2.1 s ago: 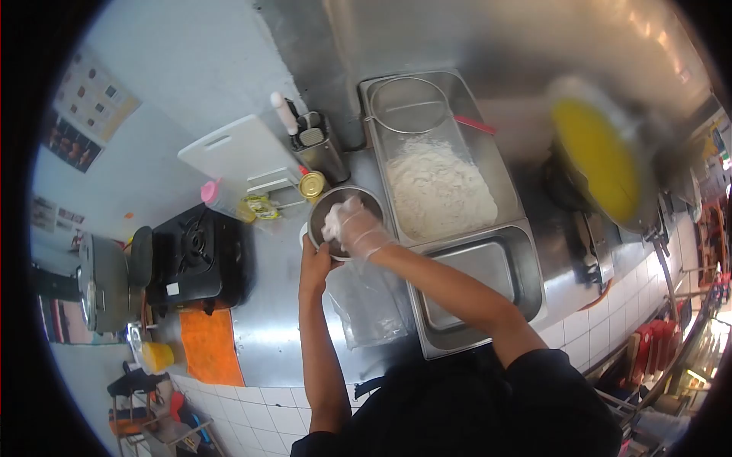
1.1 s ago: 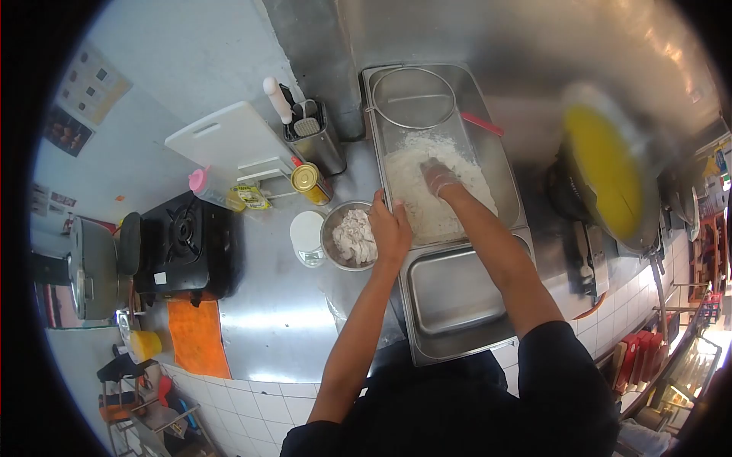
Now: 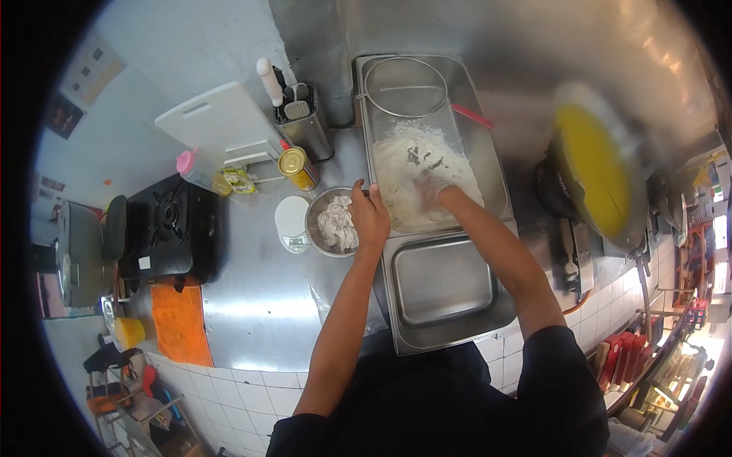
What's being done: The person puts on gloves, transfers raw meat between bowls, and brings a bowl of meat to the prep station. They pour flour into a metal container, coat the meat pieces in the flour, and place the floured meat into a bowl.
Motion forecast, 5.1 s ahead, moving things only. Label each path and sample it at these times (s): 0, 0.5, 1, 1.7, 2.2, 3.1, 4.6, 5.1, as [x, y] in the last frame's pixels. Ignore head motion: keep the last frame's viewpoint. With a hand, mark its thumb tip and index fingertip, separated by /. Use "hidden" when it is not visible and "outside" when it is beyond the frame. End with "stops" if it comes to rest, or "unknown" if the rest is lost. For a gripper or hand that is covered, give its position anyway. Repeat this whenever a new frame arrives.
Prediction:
handful of floured meat pieces: hidden [445, 164] [442, 177] [328, 223] hidden hidden hidden hidden
left hand: [375, 187]/[362, 181] [373, 186]/[361, 182] [379, 189]/[361, 182] [437, 250]/[416, 222] [402, 224]/[382, 204] stops
right hand: [423, 200]/[420, 186] [442, 161]/[441, 158] [446, 175]/[445, 166] [336, 234]/[334, 226] [445, 143]/[448, 139] [423, 152]/[423, 146] [442, 194]/[440, 191] [461, 214]/[462, 206]

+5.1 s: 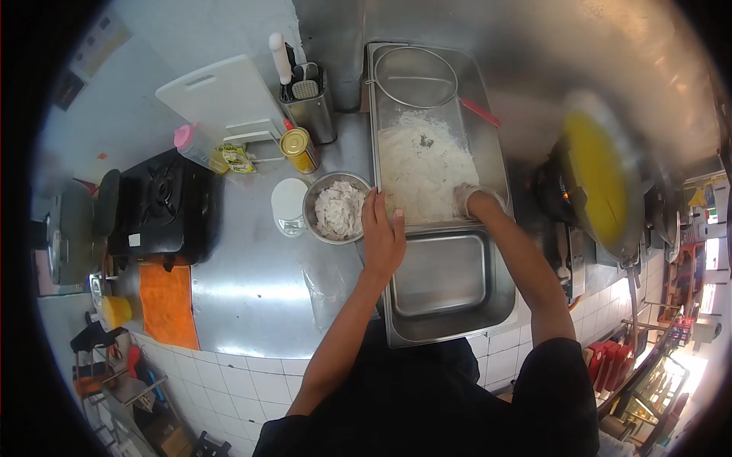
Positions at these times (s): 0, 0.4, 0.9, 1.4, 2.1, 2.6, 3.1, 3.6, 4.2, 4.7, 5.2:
handful of floured meat pieces: hidden hidden hidden [443, 176] [424, 178] [421, 179] [417, 179] [414, 180] [442, 169] [417, 143] [325, 204]
left hand: [399, 212]/[383, 192] [398, 212]/[381, 193] [401, 214]/[382, 195] [399, 214]/[377, 194] [399, 214]/[378, 194] [400, 213]/[380, 192] [401, 213]/[384, 193] [400, 214]/[382, 194] [402, 217]/[378, 194] [416, 237]/[389, 210] [416, 244]/[393, 217]
right hand: [460, 209]/[462, 201] [462, 198]/[466, 193] [464, 183]/[470, 177] [448, 178]/[453, 173] [429, 184]/[426, 177] [403, 208]/[405, 198] [410, 182]/[408, 176] [418, 189]/[414, 178] [442, 174]/[442, 169] [418, 150]/[413, 140] [337, 206]/[331, 203]

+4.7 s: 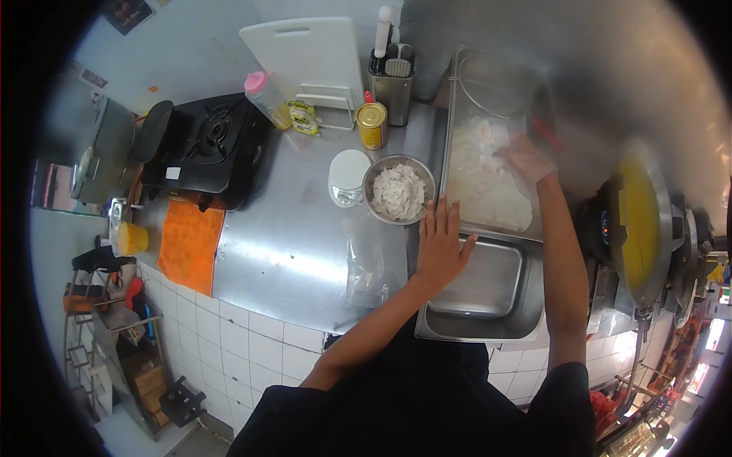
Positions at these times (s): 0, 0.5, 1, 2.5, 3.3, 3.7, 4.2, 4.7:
handful of floured meat pieces: [493, 146] [389, 182] hidden hidden hidden hidden hidden hidden
handful of floured meat pieces: hidden hidden hidden [489, 176] [498, 169] [395, 183] hidden hidden
right hand: [494, 152]/[490, 143] [401, 186]/[394, 183] [486, 163]/[485, 160] [491, 176]/[490, 173] [497, 168]/[496, 166] [412, 188]/[412, 187] [468, 219]/[468, 207] [501, 179]/[498, 168]

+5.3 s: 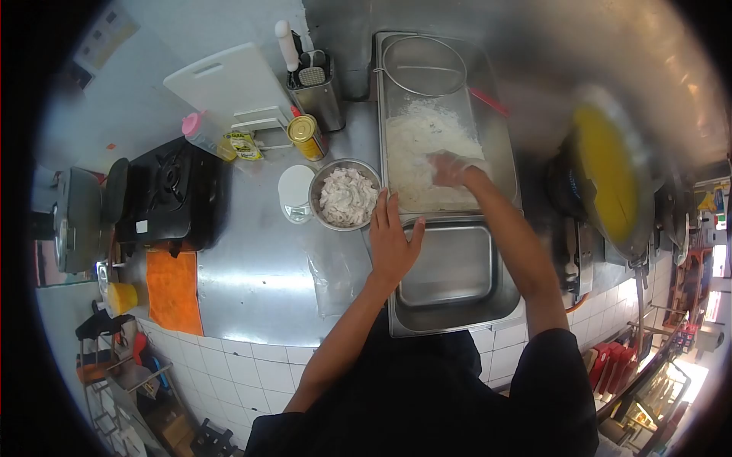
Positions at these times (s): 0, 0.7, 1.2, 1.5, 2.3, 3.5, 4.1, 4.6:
handful of floured meat pieces: [433, 171] [441, 169] hidden hidden [442, 143] [450, 170] [342, 177] hidden
right hand: [435, 174]/[428, 166] [443, 177]/[445, 170] [429, 176]/[434, 169] [452, 163]/[459, 156] [445, 156]/[448, 150] [451, 173]/[441, 163] [346, 180]/[350, 172] [394, 176]/[397, 168]

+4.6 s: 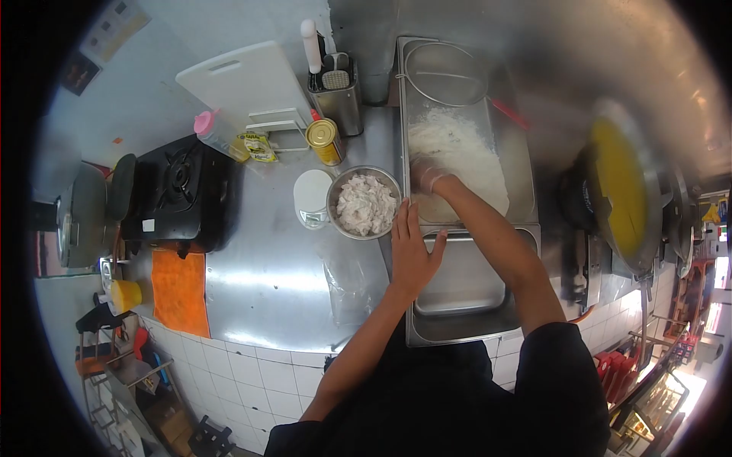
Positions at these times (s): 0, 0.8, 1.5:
right hand: [412, 185]/[415, 176] [430, 162]/[428, 156] [446, 173]/[442, 166]

